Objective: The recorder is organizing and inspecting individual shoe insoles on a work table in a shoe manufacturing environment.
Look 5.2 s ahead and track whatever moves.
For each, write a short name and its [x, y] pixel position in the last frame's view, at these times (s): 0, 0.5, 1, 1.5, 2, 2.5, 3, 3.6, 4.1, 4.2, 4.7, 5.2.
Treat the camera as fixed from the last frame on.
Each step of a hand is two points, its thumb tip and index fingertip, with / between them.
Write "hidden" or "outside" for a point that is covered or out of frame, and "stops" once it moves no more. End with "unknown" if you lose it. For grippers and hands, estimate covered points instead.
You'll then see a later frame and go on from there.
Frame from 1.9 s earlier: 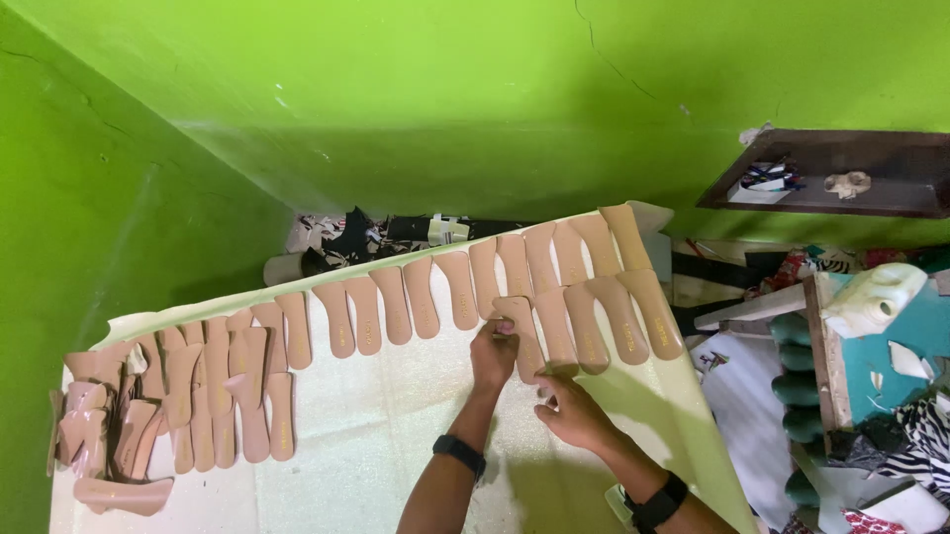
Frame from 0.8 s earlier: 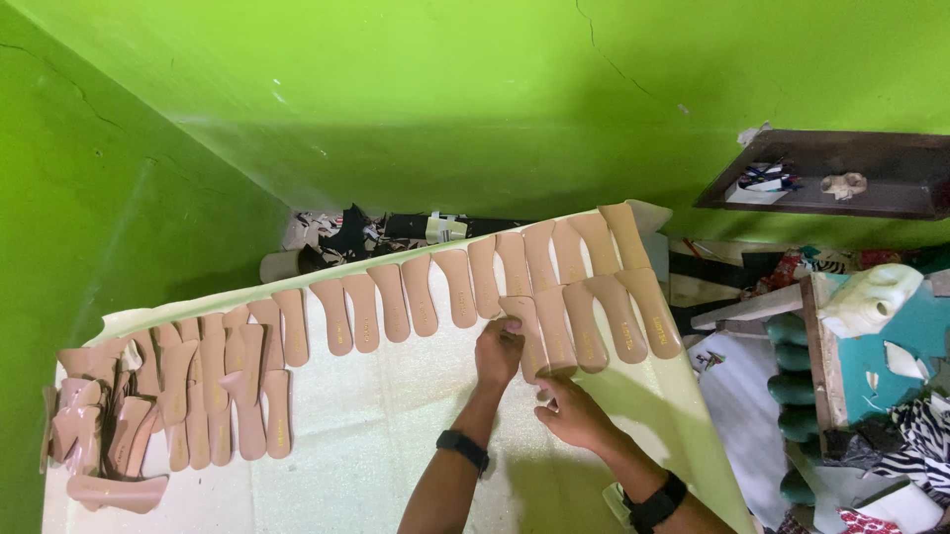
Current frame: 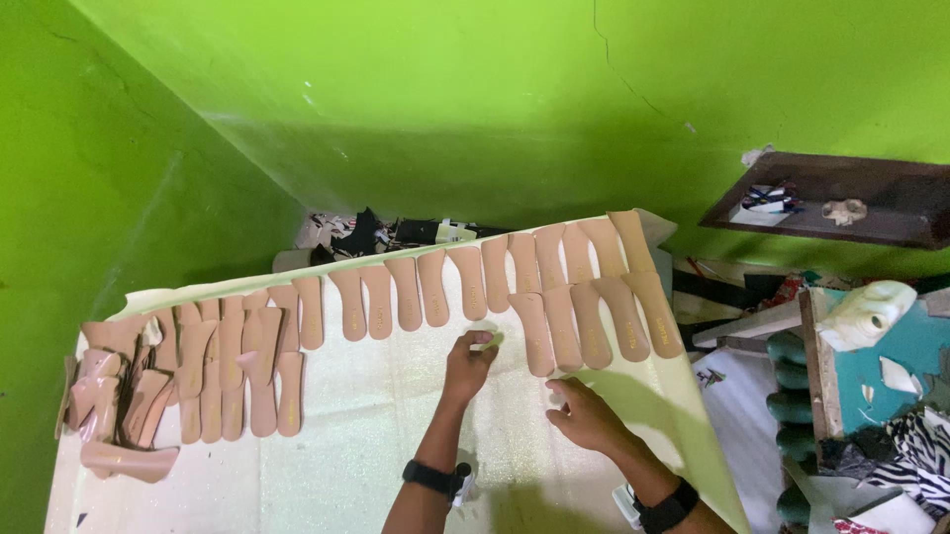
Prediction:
tan insole with gold lettering: [126, 461] [126, 461] [126, 461] [126, 461] [126, 461] [108, 440] [123, 447] [142, 443] [114, 472] [99, 484] outside outside
left hand: [493, 348]/[487, 337] outside outside outside outside outside outside outside outside outside outside outside
right hand: [550, 415]/[550, 384] [563, 421]/[555, 403] outside/[343, 522] outside/[234, 527] [144, 519]/[142, 505] [134, 465]/[141, 440] [136, 475]/[154, 440] [154, 470]/[176, 439] [141, 467]/[146, 462] [130, 474]/[131, 468] outside outside

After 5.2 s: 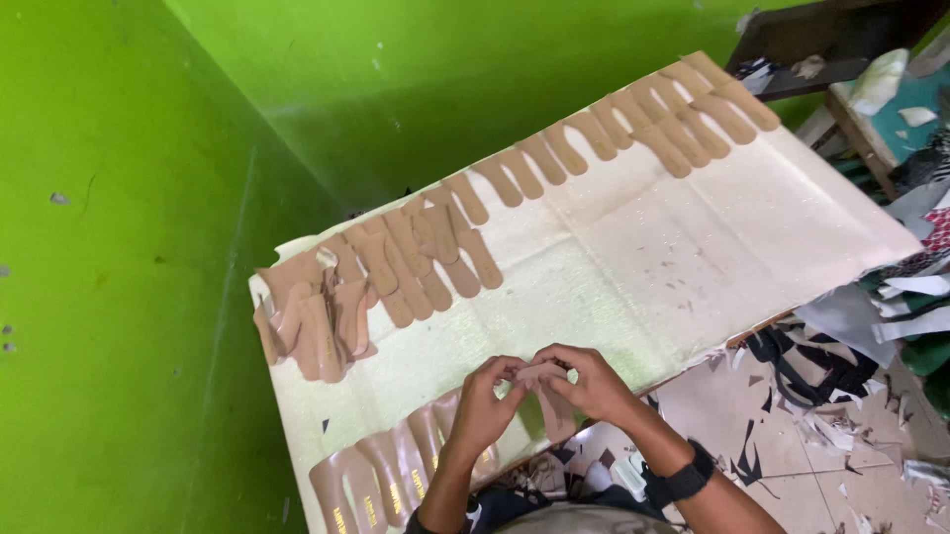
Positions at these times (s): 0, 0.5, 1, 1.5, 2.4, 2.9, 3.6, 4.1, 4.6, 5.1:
tan insole with gold lettering: [549, 398] [652, 362] [647, 277] [637, 208] [642, 161] [634, 146] [638, 139] [640, 137] stops
left hand: [528, 385]/[523, 367] [632, 324]/[631, 322] [619, 235]/[612, 227] [624, 178]/[625, 189] [641, 156]/[628, 153] [627, 148]/[614, 147] [630, 139]/[618, 143] [630, 142]/[622, 146] stops
right hand: [553, 381]/[538, 364] [669, 384]/[664, 378] [674, 311]/[671, 308] [667, 229]/[661, 231] [676, 184]/[669, 179] [669, 180]/[658, 165] [665, 183]/[652, 169] [666, 180]/[654, 166] [668, 178]/[657, 163] [671, 175]/[659, 159]

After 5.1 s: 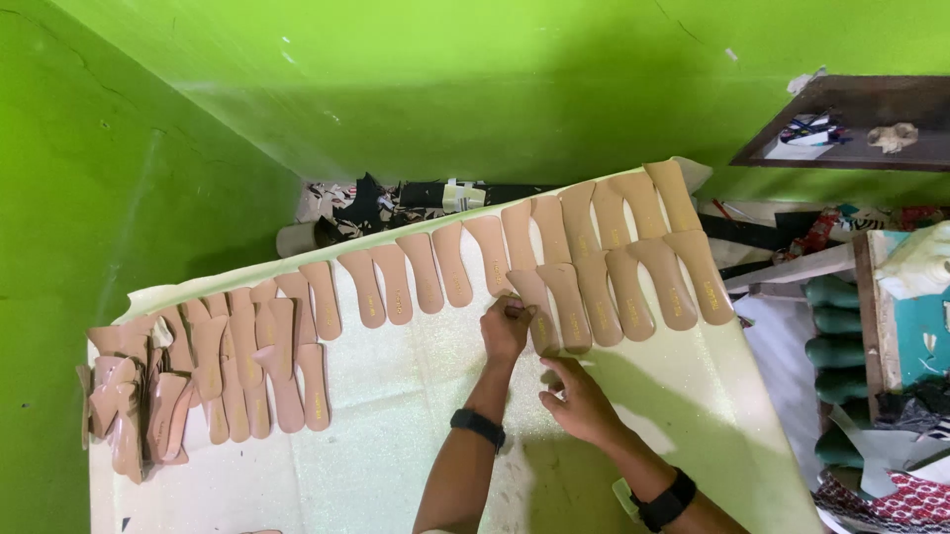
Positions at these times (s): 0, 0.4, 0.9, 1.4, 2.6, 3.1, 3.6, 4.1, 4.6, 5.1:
tan insole with gold lettering: [129, 432] [129, 432] [129, 432] [129, 432] [129, 432] [129, 432] [128, 441] [133, 447] [146, 440] [154, 439]
left hand: [533, 309]/[521, 308] [533, 313]/[511, 305] [405, 421]/[404, 412] outside outside outside outside outside stops
right hand: [542, 395]/[541, 359] [547, 405]/[546, 365] [561, 416]/[558, 389] [435, 500]/[428, 476] [118, 503]/[121, 498] [121, 425]/[135, 424] [106, 423]/[121, 400] [119, 419]/[128, 408] [126, 419]/[148, 401] [147, 410]/[151, 401]

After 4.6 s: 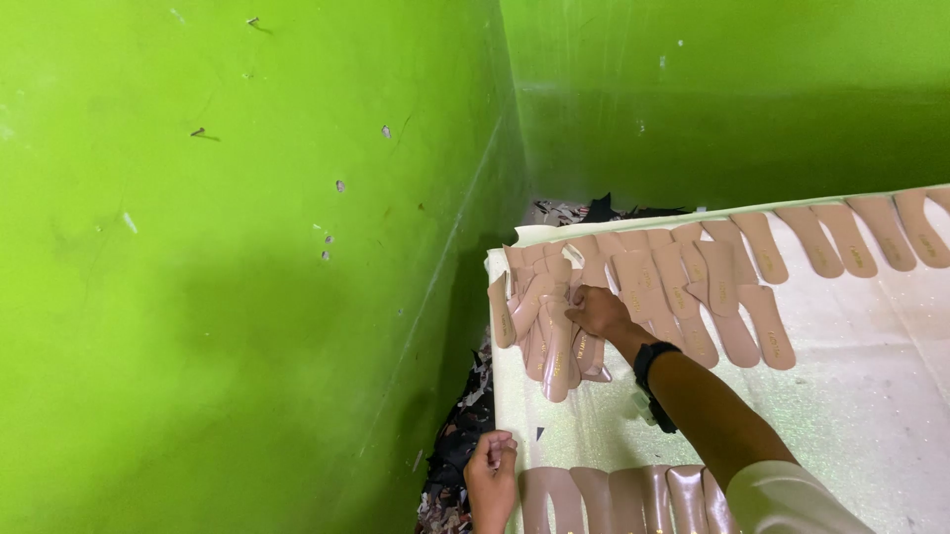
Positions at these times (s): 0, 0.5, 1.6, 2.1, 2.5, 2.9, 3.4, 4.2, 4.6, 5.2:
tan insole with gold lettering: [558, 349] [556, 352] [614, 423] [631, 430] [740, 447] outside outside outside outside outside
left hand: [510, 447]/[510, 439] [506, 448]/[506, 438] [599, 383]/[596, 381] [620, 398]/[605, 370] [774, 419]/[778, 410] outside outside outside outside outside
right hand: [569, 316]/[578, 306] [576, 314]/[575, 308] [615, 378]/[604, 353] [660, 459]/[648, 452] [779, 501]/[769, 491] outside outside outside outside outside

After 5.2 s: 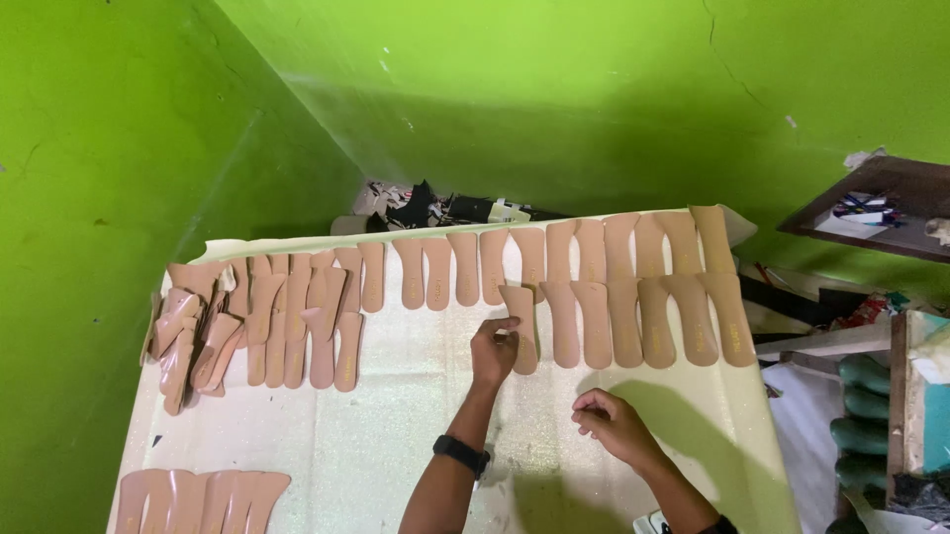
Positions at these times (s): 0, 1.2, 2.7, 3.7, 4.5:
left hand: [514, 333]/[516, 321] [520, 318]/[521, 306] stops
right hand: [577, 416]/[576, 413] [524, 389]/[527, 368] [538, 395]/[540, 374] stops

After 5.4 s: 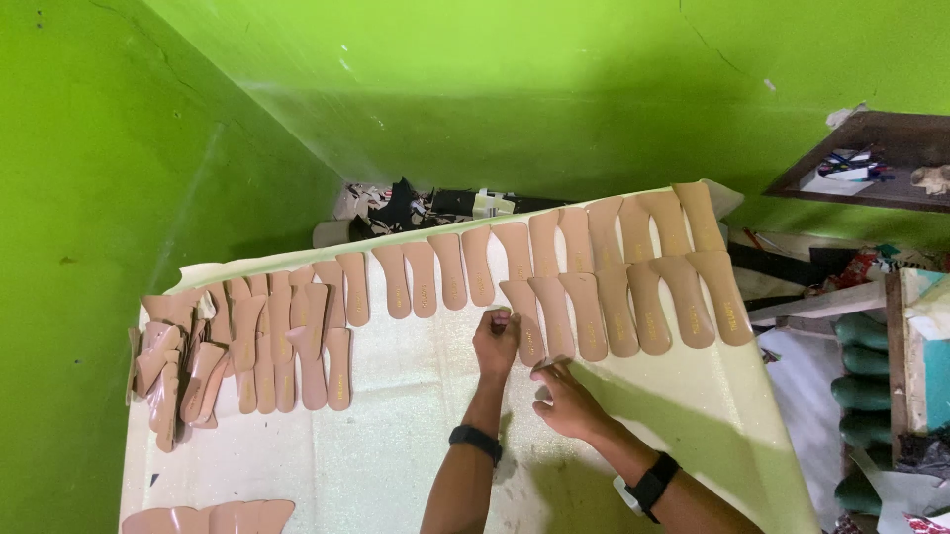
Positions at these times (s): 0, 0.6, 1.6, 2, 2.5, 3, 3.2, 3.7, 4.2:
tan insole with gold lettering: [166, 405] [166, 405] [166, 405] [166, 405] [166, 405] [171, 396] [160, 401] [80, 442] [32, 533]
left hand: [516, 316]/[510, 316] [454, 396]/[454, 383] outside outside outside/[38, 533] [22, 523]/[31, 513] [18, 509]/[29, 499] [5, 494]/[13, 481] [1, 517]/[11, 497]
right hand: [536, 406]/[535, 377] [539, 409]/[537, 386] [333, 512]/[336, 486] [223, 458]/[226, 443] [167, 399]/[182, 389] [177, 378]/[187, 385] [165, 381]/[172, 386] [81, 431]/[100, 438] [40, 491]/[61, 503]

